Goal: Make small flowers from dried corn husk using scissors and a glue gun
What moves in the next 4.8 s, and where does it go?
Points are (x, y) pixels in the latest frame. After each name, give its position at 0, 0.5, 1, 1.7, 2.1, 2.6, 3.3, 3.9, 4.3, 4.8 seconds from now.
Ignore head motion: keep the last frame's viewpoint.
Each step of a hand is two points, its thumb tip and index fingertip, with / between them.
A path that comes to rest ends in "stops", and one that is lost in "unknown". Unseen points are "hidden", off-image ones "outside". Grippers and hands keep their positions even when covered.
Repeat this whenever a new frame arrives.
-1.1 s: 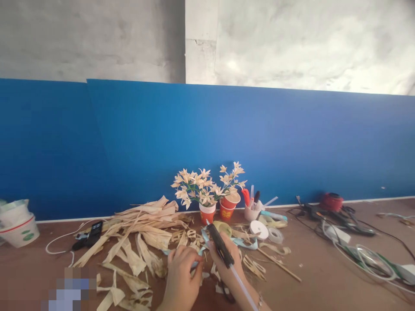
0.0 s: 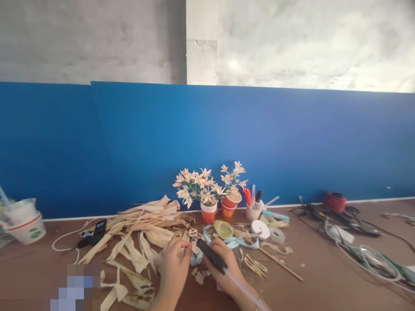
black hot glue gun: (212, 257) (212, 257) (211, 257) (212, 257) (212, 258) (212, 258) (212, 256) (212, 249) (270, 257) (282, 269)
small corn husk flower on a thin stem: (193, 247) (193, 247) (194, 247) (194, 247) (194, 248) (195, 248) (194, 246) (191, 242) (185, 239) (185, 241)
left hand: (190, 245)/(190, 249) (190, 245)/(191, 250) (190, 247)/(191, 250) (190, 246)/(191, 251) (191, 247)/(192, 251) (190, 247)/(192, 251) (190, 246)/(192, 248) (189, 243)/(189, 247) (184, 241)/(185, 243) (184, 242)/(186, 245)
right hand: (207, 257)/(209, 265) (208, 258)/(209, 264) (208, 259)/(208, 265) (208, 260)/(209, 265) (208, 259)/(208, 266) (208, 260)/(207, 266) (208, 260)/(208, 264) (227, 263)/(216, 252) (279, 266)/(267, 255) (216, 262)/(208, 270)

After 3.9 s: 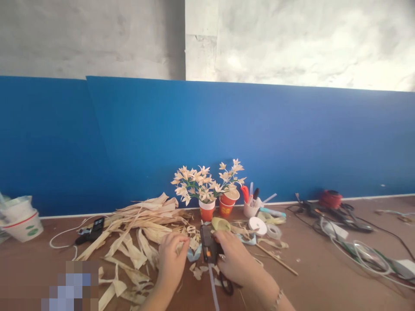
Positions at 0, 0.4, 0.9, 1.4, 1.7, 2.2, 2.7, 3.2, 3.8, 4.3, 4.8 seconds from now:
black hot glue gun: (209, 245) (266, 252) (278, 264) stops
small corn husk flower on a thin stem: (189, 238) (183, 236) (183, 238) (184, 239) (190, 240) (192, 241) (193, 242) (193, 244) (194, 244) (194, 244) (198, 243)
small corn husk petal: hidden hidden (203, 266) (190, 247) (199, 236) (195, 238) hidden hidden hidden hidden hidden
left hand: (187, 240)/(187, 243) (182, 238)/(183, 240) (183, 239)/(184, 241) (182, 239)/(183, 242) (186, 242)/(188, 245) (191, 241)/(191, 244) (193, 242)/(192, 247) (191, 246)/(194, 250) (191, 249)/(194, 253) (192, 247)/(194, 251) (201, 250)/(200, 255)
right hand: (225, 259)/(213, 249) (275, 261)/(264, 251) (214, 258)/(206, 266) (197, 254)/(188, 250) (197, 242)/(199, 235) (196, 241)/(197, 235) (198, 238)/(195, 243) (201, 239)/(197, 243) (201, 239)/(197, 243) (200, 239)/(196, 239) (201, 232)/(198, 232)

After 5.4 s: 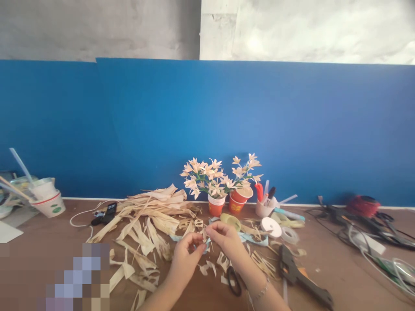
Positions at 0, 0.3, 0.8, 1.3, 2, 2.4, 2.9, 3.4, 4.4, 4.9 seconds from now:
black hot glue gun: (295, 274) (295, 274) (295, 274) (295, 274) (295, 274) (290, 268) (261, 244) (225, 249) (221, 258) (224, 258)
left hand: (204, 244)/(204, 241) (204, 245)/(206, 244) (204, 248)/(206, 249) (205, 244)/(206, 246) (204, 243)/(204, 246) (206, 242)/(205, 245) (205, 239)/(203, 242) (205, 242)/(204, 247) stops
right hand: (205, 228)/(206, 233) (205, 230)/(207, 235) (206, 231)/(211, 237) (206, 230)/(211, 236) (225, 226)/(222, 229) (315, 284)/(299, 265) (251, 251)/(250, 246) (220, 254)/(220, 255) (220, 258)/(217, 248) (221, 257)/(220, 248)

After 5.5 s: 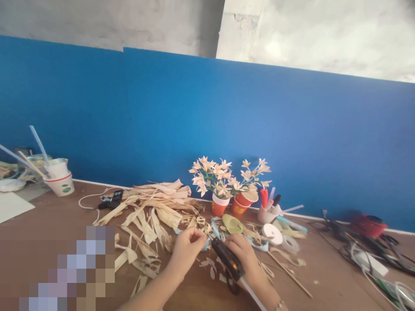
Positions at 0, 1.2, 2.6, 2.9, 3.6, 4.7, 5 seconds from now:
black hot glue gun: (228, 259) (231, 254) (229, 258) (233, 253) (286, 271) (292, 278) (292, 278)
right hand: (223, 257)/(221, 251) (227, 252)/(225, 250) (229, 260)/(225, 259) (233, 257)/(230, 256) (300, 286)/(293, 274) (216, 247)/(211, 245) (212, 236)/(210, 240)

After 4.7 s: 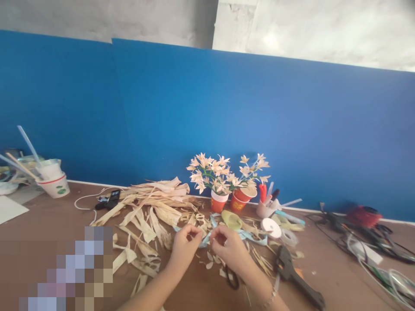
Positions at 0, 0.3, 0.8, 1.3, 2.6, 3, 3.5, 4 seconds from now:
small corn husk petal: hidden hidden hidden hidden (210, 263) (204, 259) (210, 228) (212, 232)
left hand: (202, 233)/(202, 238) (202, 235)/(202, 241) (203, 236)/(202, 243) (202, 237)/(203, 244) (201, 229)/(200, 232) (203, 231)/(202, 234) (206, 232)/(204, 237) (209, 239)/(208, 243)
right hand: (215, 243)/(211, 241) (211, 233)/(210, 237) (211, 232)/(211, 236) (213, 232)/(212, 235) (219, 258)/(210, 259) (214, 266)/(204, 264) (213, 231)/(211, 233) (214, 230)/(214, 232)

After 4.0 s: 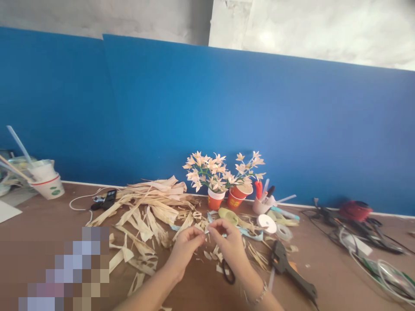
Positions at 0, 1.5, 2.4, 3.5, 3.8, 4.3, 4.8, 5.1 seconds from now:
left hand: (206, 236)/(204, 241) (207, 238)/(205, 243) (202, 233)/(202, 236) (205, 234)/(202, 229) (206, 237)/(204, 233) (204, 235)/(205, 236) stops

